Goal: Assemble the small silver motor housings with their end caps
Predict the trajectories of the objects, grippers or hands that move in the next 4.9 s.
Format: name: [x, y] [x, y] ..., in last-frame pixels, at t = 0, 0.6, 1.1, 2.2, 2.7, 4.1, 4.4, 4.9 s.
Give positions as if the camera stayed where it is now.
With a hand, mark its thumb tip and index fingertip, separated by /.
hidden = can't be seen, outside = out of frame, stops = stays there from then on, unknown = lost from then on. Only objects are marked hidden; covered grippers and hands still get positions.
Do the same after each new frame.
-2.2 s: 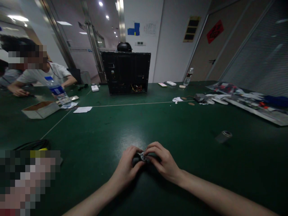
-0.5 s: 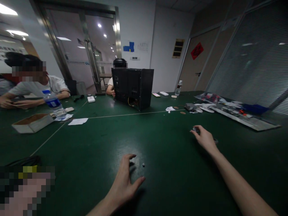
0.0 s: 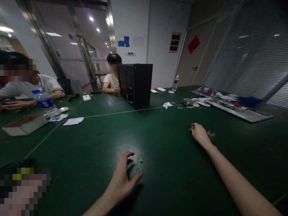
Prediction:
tiny metal end cap: [141, 161] [141, 161] hidden [134, 163] [133, 166] [150, 137] [197, 122] [193, 124]
left hand: [138, 173]/[135, 155] [138, 174]/[136, 157] [136, 174]/[136, 158] [133, 167]/[134, 167] [132, 169]/[134, 169] [133, 168]/[134, 161] [133, 169]/[134, 163] [134, 167]/[135, 163]
right hand: [191, 129]/[191, 126] [182, 129]/[187, 118] [136, 161]/[135, 163] [135, 165]/[134, 161] [133, 172]/[133, 167] [152, 140]/[150, 139] [196, 123]/[194, 122] [197, 126]/[192, 124]

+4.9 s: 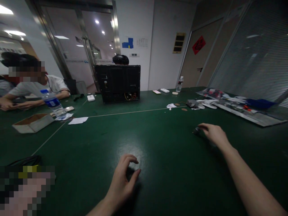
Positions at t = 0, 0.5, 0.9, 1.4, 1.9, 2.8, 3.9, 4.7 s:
tall silver motor housing: hidden hidden hidden hidden [213, 139] [144, 166] [141, 169] [141, 167]
left hand: [137, 169]/[139, 165] [137, 170]/[138, 166] [137, 169]/[139, 165] [137, 169]/[139, 166] [137, 169]/[139, 166] [137, 174]/[137, 161] [139, 181]/[141, 158] [137, 177]/[139, 159]
right hand: [202, 128]/[198, 126] [202, 128]/[199, 127] [202, 129]/[199, 127] [203, 129]/[202, 125] [212, 141]/[211, 136] [149, 171]/[137, 155] [139, 171]/[137, 159] [138, 175]/[139, 159]

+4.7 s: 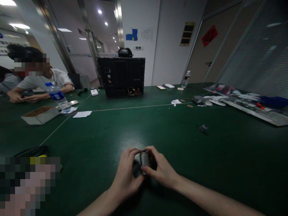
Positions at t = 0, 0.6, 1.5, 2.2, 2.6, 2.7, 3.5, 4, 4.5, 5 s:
left hand: [140, 171]/[143, 154] [140, 171]/[143, 154] [144, 170]/[141, 152] [138, 161]/[140, 156] [139, 160]/[142, 156] [139, 161]/[143, 155] [141, 164]/[139, 155] stops
right hand: [141, 170]/[143, 154] [142, 169]/[142, 154] [144, 168]/[142, 153] [144, 180]/[140, 154] [143, 181]/[141, 156] [143, 181]/[141, 156] [149, 172]/[142, 151] [149, 160]/[143, 154] [145, 161]/[142, 158] [145, 163]/[141, 159]

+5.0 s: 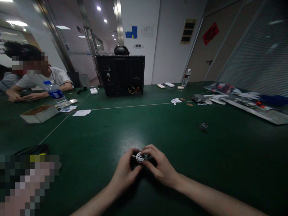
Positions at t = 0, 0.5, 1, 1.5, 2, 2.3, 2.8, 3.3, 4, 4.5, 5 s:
right hand: [144, 162]/[140, 157] [144, 161]/[141, 158] [144, 161]/[142, 158] [144, 161]/[141, 156] [144, 162]/[139, 157] [143, 161]/[139, 157] [144, 161]/[140, 157] [142, 171]/[139, 152] [144, 172]/[140, 152] stops

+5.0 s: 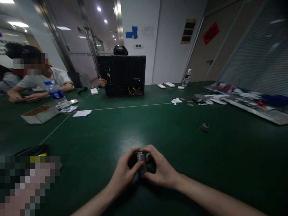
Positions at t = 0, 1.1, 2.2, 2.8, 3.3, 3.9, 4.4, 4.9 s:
tall silver motor housing: [142, 163] [142, 160] [142, 162] [141, 161] [140, 159] [140, 160] [200, 129] [221, 136]
left hand: [141, 162]/[143, 152] [143, 165]/[142, 154] [145, 167]/[146, 160] [145, 167]/[146, 159] [141, 164]/[142, 156] [136, 165]/[137, 151] [134, 156]/[136, 150] [136, 156]/[138, 152]
right hand: [144, 174]/[140, 153] [148, 162]/[142, 158] [143, 159]/[142, 159] [143, 159]/[142, 159] [147, 158]/[145, 158] [141, 169]/[136, 151] [195, 129]/[199, 126] [212, 131]/[220, 128]

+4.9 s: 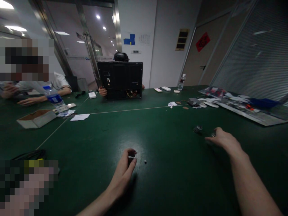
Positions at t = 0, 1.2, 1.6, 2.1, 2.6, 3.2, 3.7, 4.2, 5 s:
tiny metal end cap: [145, 161] [143, 158] [143, 157] [142, 160] [142, 161] [142, 162] [142, 158] [156, 134] [216, 133]
left hand: [135, 158]/[136, 154] [136, 161]/[138, 156] [136, 161]/[138, 157] [137, 161]/[138, 157] [136, 162]/[138, 157] [137, 161]/[138, 157] [137, 162]/[139, 157] [138, 162]/[139, 157] [137, 162]/[140, 160]
right hand: [205, 133]/[212, 130] [143, 155]/[143, 162] [143, 157]/[142, 159] [143, 161]/[141, 160] [144, 164]/[141, 160] [143, 165]/[140, 161] [143, 159]/[139, 155] [158, 133]/[157, 132] [218, 133]/[216, 132]

